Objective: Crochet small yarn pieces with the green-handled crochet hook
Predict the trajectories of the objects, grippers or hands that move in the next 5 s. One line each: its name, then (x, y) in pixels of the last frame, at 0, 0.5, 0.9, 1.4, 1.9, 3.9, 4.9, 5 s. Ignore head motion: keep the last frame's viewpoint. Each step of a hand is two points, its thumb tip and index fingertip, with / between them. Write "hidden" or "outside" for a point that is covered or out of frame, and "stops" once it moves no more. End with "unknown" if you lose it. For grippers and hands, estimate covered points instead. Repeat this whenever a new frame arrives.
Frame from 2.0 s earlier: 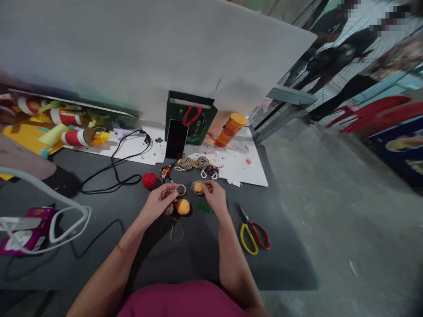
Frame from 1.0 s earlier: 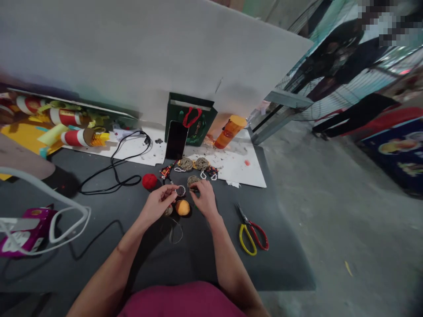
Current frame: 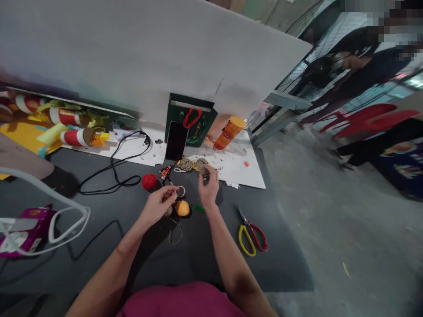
white beaded ring: (180, 191) (180, 191) (181, 194) (193, 177) stops
round beige and yellow crocheted piece: (203, 173) (191, 178) stops
yellow-orange yarn ball: (182, 209) (182, 209) (182, 209) (182, 209) (182, 209) (186, 213) (201, 210) (199, 211)
left hand: (178, 195)/(179, 190) (176, 194)/(178, 189) (172, 192)/(175, 186) (173, 194)/(176, 189) (173, 196)/(176, 191) (184, 211)/(184, 197) (175, 192)/(179, 188) (181, 197)/(183, 192)
right hand: (201, 175)/(201, 167) (190, 185)/(188, 184) (184, 189)/(184, 192) (196, 171)/(196, 173) (197, 172)/(196, 173) unknown

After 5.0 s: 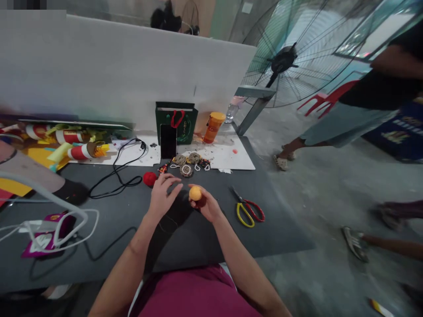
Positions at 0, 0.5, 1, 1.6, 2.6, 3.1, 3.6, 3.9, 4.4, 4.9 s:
left hand: (179, 185)/(180, 182) (183, 189)/(185, 191) (173, 181)/(174, 185) (181, 185)/(183, 183) (189, 193)/(187, 200) (193, 197)/(191, 201) (196, 199)/(193, 203) (190, 192)/(189, 187) (193, 194)/(190, 187) (192, 195)/(186, 185)
right hand: (198, 188)/(189, 186) (200, 189)/(192, 188) (202, 190)/(192, 189) (199, 194)/(190, 191) (194, 198)/(190, 183) (196, 193)/(193, 182) (196, 191)/(195, 181) (192, 196)/(192, 185) (191, 197)/(193, 186) (192, 196)/(194, 197)

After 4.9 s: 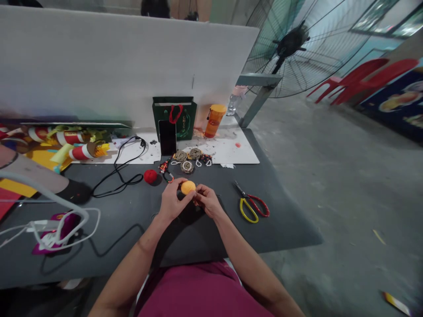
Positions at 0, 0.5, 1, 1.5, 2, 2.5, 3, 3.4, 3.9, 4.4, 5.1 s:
yellow-orange yarn ball: (188, 188) (187, 193) (182, 192) (180, 183) (186, 177) stops
left hand: (192, 192)/(187, 182) (187, 187)/(193, 190) (185, 184)/(191, 187) (178, 179)/(186, 180) (188, 184)/(193, 184) (199, 193)/(197, 195) (188, 181)/(193, 192) (202, 199)/(197, 217) (192, 187)/(192, 196) (188, 189)/(185, 202) (186, 187)/(185, 203)
right hand: (193, 193)/(196, 193) (198, 188)/(200, 191) (217, 178)/(220, 185) (232, 176)/(234, 179) (215, 188)/(217, 191) (194, 203)/(195, 203) (198, 198)/(200, 200) (194, 200)/(185, 189) (201, 187)/(202, 191) (195, 193)/(196, 193) (195, 194)/(194, 192)

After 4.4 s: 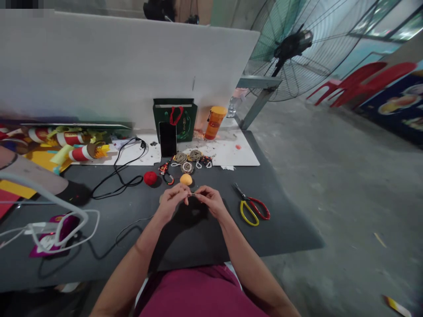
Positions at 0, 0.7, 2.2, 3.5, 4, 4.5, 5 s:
left hand: (188, 191)/(186, 204) (186, 189)/(185, 205) (174, 183)/(182, 180) (193, 196)/(196, 209) (191, 191)/(198, 186) (185, 185)/(185, 176) (183, 184)/(180, 171)
right hand: (195, 195)/(196, 195) (195, 196)/(194, 194) (191, 206)/(192, 209) (203, 188)/(204, 195) (190, 193)/(194, 199) (197, 195)/(196, 198) (207, 195)/(204, 196)

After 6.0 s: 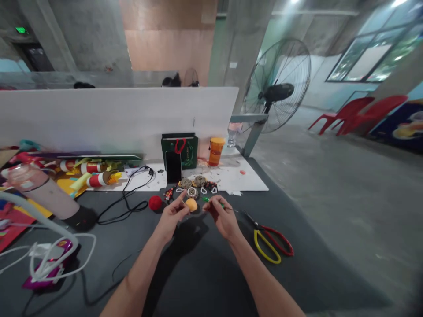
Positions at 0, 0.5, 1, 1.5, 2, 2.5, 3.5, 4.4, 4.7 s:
green-handled crochet hook: (213, 203) (213, 202) (207, 207) (202, 208) (202, 205) (197, 207) (207, 205) (205, 209) (204, 212)
left hand: (192, 205)/(188, 189) (193, 211)/(189, 192) (193, 213)/(190, 193) (190, 206)/(179, 188) (191, 210)/(188, 192) (184, 206)/(183, 193) (196, 215)/(195, 200) (191, 208)/(185, 195) (191, 208)/(182, 193)
right hand: (212, 198)/(210, 201) (210, 201)/(207, 205) (203, 206)/(201, 209) (198, 211)/(194, 208) (203, 205)/(198, 208) (197, 208)/(194, 204) (205, 201)/(201, 209) (196, 210)/(198, 207) (196, 212)/(195, 209)

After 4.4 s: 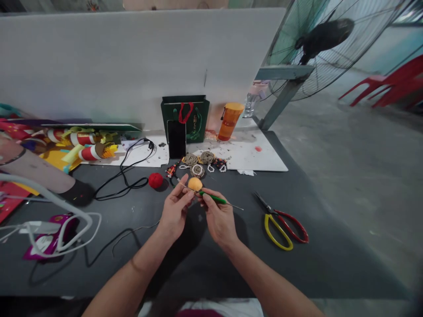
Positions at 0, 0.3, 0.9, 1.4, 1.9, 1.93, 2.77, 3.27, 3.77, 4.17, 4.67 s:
green-handled crochet hook: (214, 197) (214, 202) (214, 194) (226, 191) (220, 195) (220, 196) (216, 194) (226, 194) (232, 194) stops
left hand: (195, 192)/(188, 176) (196, 193)/(185, 174) (195, 193)/(189, 177) (195, 193)/(194, 179) (198, 195)/(190, 175) (197, 194)/(188, 175) (198, 194)/(192, 178) (199, 197)/(198, 182) (199, 200)/(201, 184) (199, 202)/(203, 186) (199, 203)/(204, 187)
right hand: (201, 195)/(203, 191) (200, 197)/(200, 194) (205, 192)/(206, 189) (217, 189)/(213, 189) (207, 193)/(205, 191) (206, 194)/(205, 192) (206, 192)/(206, 189) (217, 193)/(212, 192) (224, 193)/(217, 193) stops

